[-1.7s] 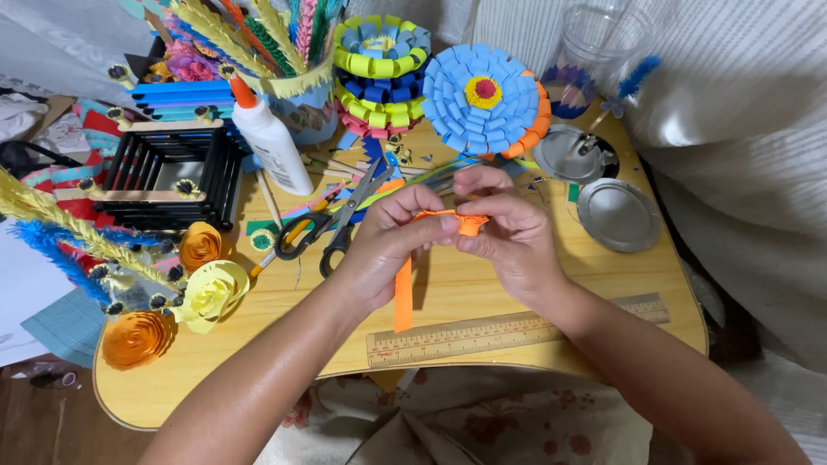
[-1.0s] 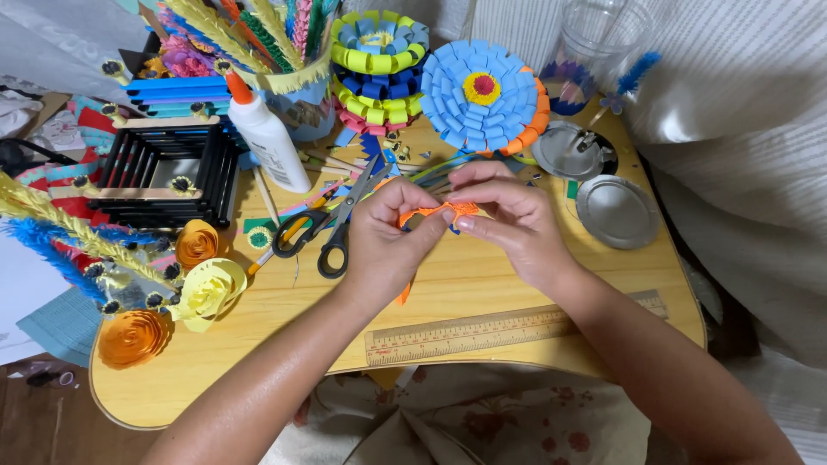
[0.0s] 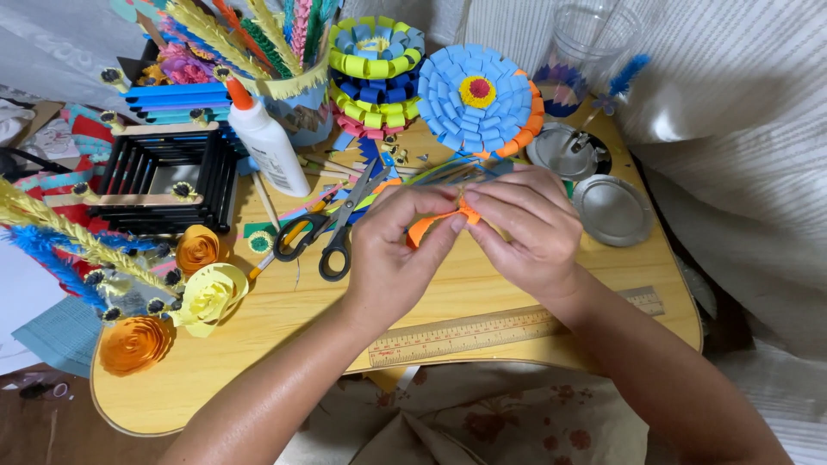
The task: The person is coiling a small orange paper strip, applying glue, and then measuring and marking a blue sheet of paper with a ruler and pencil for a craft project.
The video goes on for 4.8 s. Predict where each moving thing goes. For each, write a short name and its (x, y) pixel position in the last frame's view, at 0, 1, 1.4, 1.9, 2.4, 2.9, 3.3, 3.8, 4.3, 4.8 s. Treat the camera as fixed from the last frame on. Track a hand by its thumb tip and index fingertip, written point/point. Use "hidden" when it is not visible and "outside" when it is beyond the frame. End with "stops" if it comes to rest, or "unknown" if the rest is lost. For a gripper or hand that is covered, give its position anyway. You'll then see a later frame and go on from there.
coiled orange paper strip: (465, 214) (470, 213) (458, 210) (461, 199) (456, 200) (456, 204) (454, 211) (456, 202) stops
left hand: (462, 215)/(458, 211) (454, 206)/(448, 206) (442, 204)/(429, 201) (448, 209)/(440, 204) (438, 200)/(434, 205) (442, 202)/(442, 208) (450, 210)/(444, 213) (438, 207)/(431, 209) (445, 206)/(444, 210) (441, 215)/(439, 209)
right hand: (461, 210)/(460, 200) (455, 226)/(460, 191) (441, 229)/(448, 193) (461, 206)/(459, 188) (453, 212)/(457, 188) (444, 226)/(453, 194) (449, 226)/(451, 197) (453, 212)/(453, 189) stops

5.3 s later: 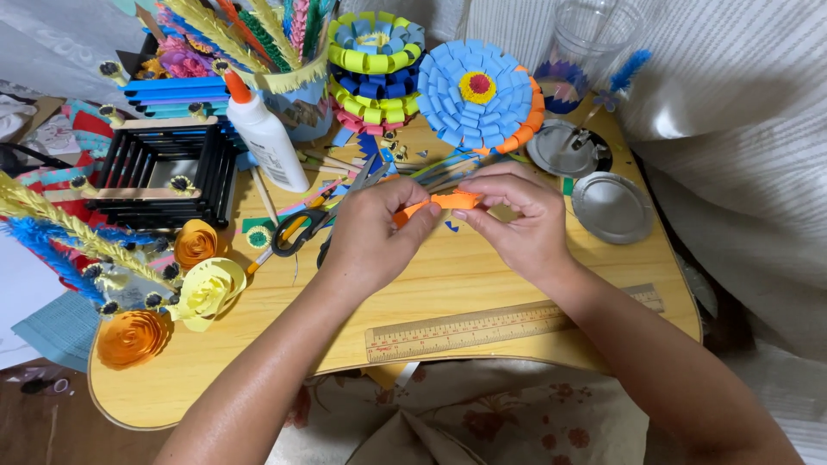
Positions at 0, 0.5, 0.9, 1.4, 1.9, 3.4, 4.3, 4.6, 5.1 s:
left hand: (429, 210)/(431, 216) (429, 216)/(432, 219) (432, 218)/(436, 219) (435, 216)/(437, 220) (436, 217)/(435, 216) (439, 211)/(435, 217) (439, 216)/(441, 218) (444, 216)/(442, 217) (447, 218)/(440, 215)
right hand: (456, 208)/(460, 184) (441, 236)/(448, 200) (450, 224)/(457, 184) (452, 219)/(452, 187) (453, 220)/(455, 194) (465, 219)/(470, 184) (459, 234)/(462, 200) (464, 231)/(466, 193) (465, 230)/(463, 195)

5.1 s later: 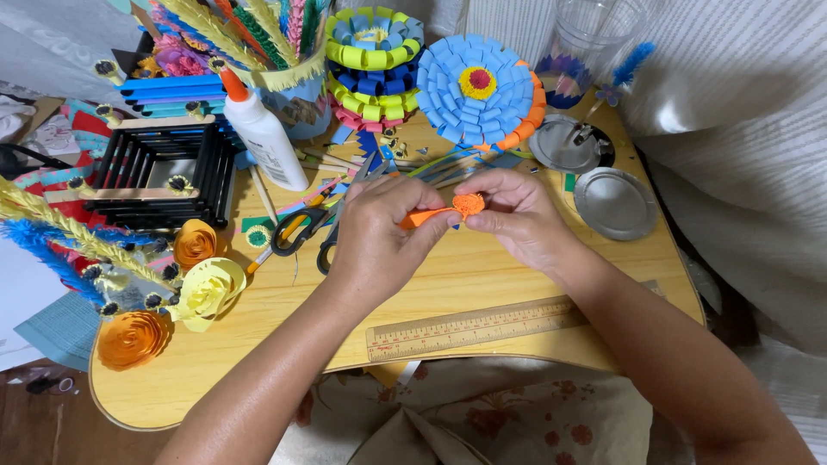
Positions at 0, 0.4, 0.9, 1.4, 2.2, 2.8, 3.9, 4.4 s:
left hand: (449, 215)/(442, 212) (446, 209)/(439, 211) (444, 213)/(441, 217) (448, 215)/(444, 213) (450, 209)/(446, 211) (458, 217)/(452, 218) (458, 214)/(447, 217) (460, 234)/(480, 224)
right hand: (467, 226)/(465, 191) (477, 220)/(475, 180) (476, 219)/(476, 189) (467, 220)/(472, 166) (474, 220)/(473, 186) (469, 228)/(468, 189) (470, 221)/(467, 190) (485, 204)/(476, 173)

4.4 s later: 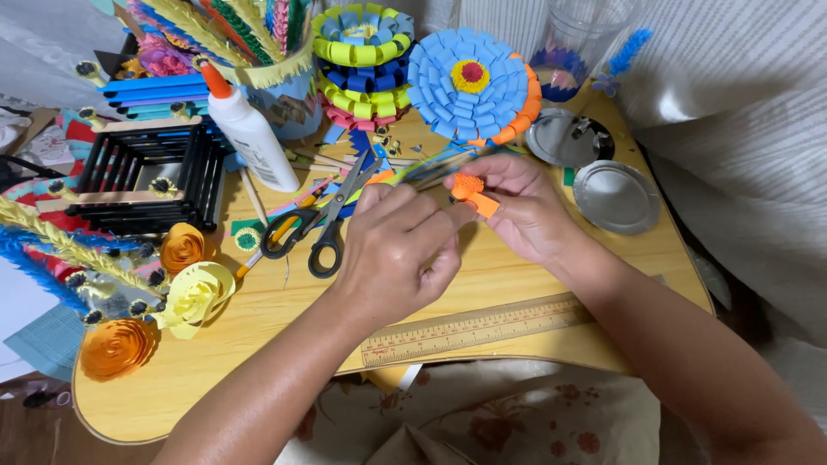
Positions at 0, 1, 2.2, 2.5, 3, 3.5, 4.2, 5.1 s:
coiled orange paper strip: (470, 191) (468, 197) (458, 193) (454, 189) stops
white glue bottle with orange tip: (252, 137) (252, 137) (323, 116) (318, 127) (341, 129) stops
left hand: (452, 228)/(472, 216) (329, 175)/(325, 144) (382, 154)/(358, 116) (355, 158)/(343, 121) (380, 166)/(360, 131) (387, 166)/(371, 138) (381, 159)/(369, 135) (392, 164)/(377, 137)
right hand: (479, 198)/(469, 167) (478, 211)/(467, 175) (474, 201)/(461, 181) (471, 195)/(458, 174) (471, 191)/(461, 175) stops

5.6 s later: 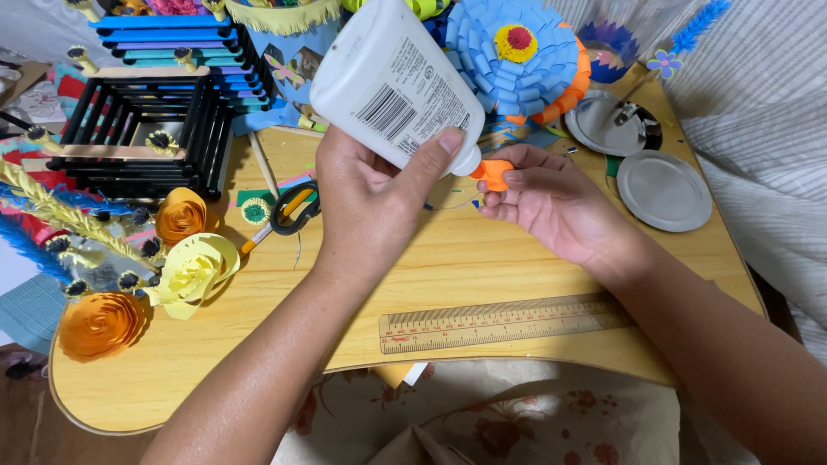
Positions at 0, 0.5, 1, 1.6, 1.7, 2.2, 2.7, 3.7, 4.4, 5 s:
coiled orange paper strip: (496, 174) (498, 178) (502, 175) (503, 163) (503, 163) (505, 163) (561, 133) (562, 123) (568, 128) (570, 125)
white glue bottle with orange tip: (401, 90) (404, 91) (391, 83) (385, 115) (397, 136) (422, 179) stops
left hand: (448, 142)/(429, 110) (452, 145)/(432, 111) (425, 144)/(403, 89) (397, 161)/(405, 136) (372, 162)/(395, 153) (395, 197)/(447, 193) (586, 156)/(565, 84) (560, 129)/(558, 128) (561, 120)/(566, 139) (559, 128)/(569, 142)
right hand: (512, 178)/(499, 162) (515, 179)/(497, 164) (519, 183)/(506, 156) (525, 170)/(514, 148) (525, 172)/(513, 148) (520, 169)/(508, 146) (569, 146)/(563, 115) (567, 135)/(571, 109) stops

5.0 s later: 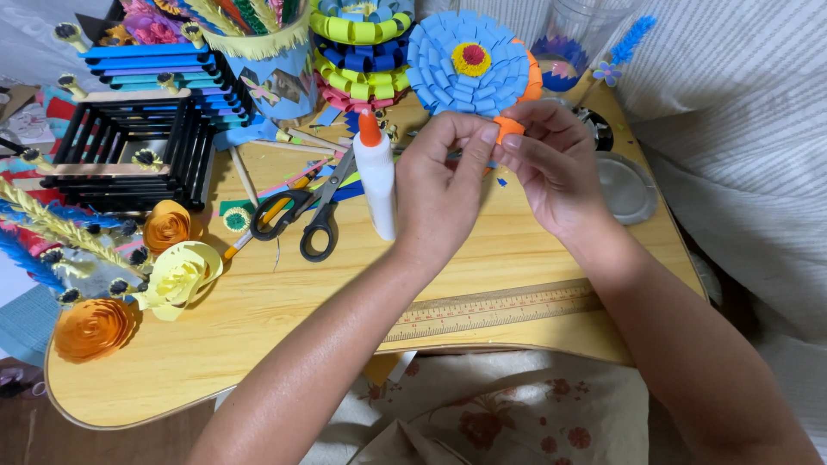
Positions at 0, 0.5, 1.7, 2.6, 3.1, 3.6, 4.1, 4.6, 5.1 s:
coiled orange paper strip: (508, 128) (518, 142) (506, 187) (492, 176) (492, 176) (488, 177) (490, 175) (491, 173) (502, 193)
white glue bottle with orange tip: (376, 181) (376, 181) (406, 106) (392, 104) (393, 110) (403, 113) (417, 121) (357, 95) (387, 112)
left hand: (491, 131)/(502, 142) (511, 215)/(512, 205) (430, 151)/(419, 118) (427, 150)/(413, 123) (434, 158)/(414, 117) (446, 166)/(421, 122) (456, 175)/(431, 128) (386, 131)/(372, 102) (426, 163)/(416, 133)
right hand: (510, 139)/(512, 117) (523, 155)/(522, 126) (507, 181)/(501, 150) (504, 180)/(495, 147) (494, 175)/(488, 144) (487, 172)/(485, 151) (490, 174)/(489, 145) (502, 179)/(490, 147) (491, 192)/(489, 156)

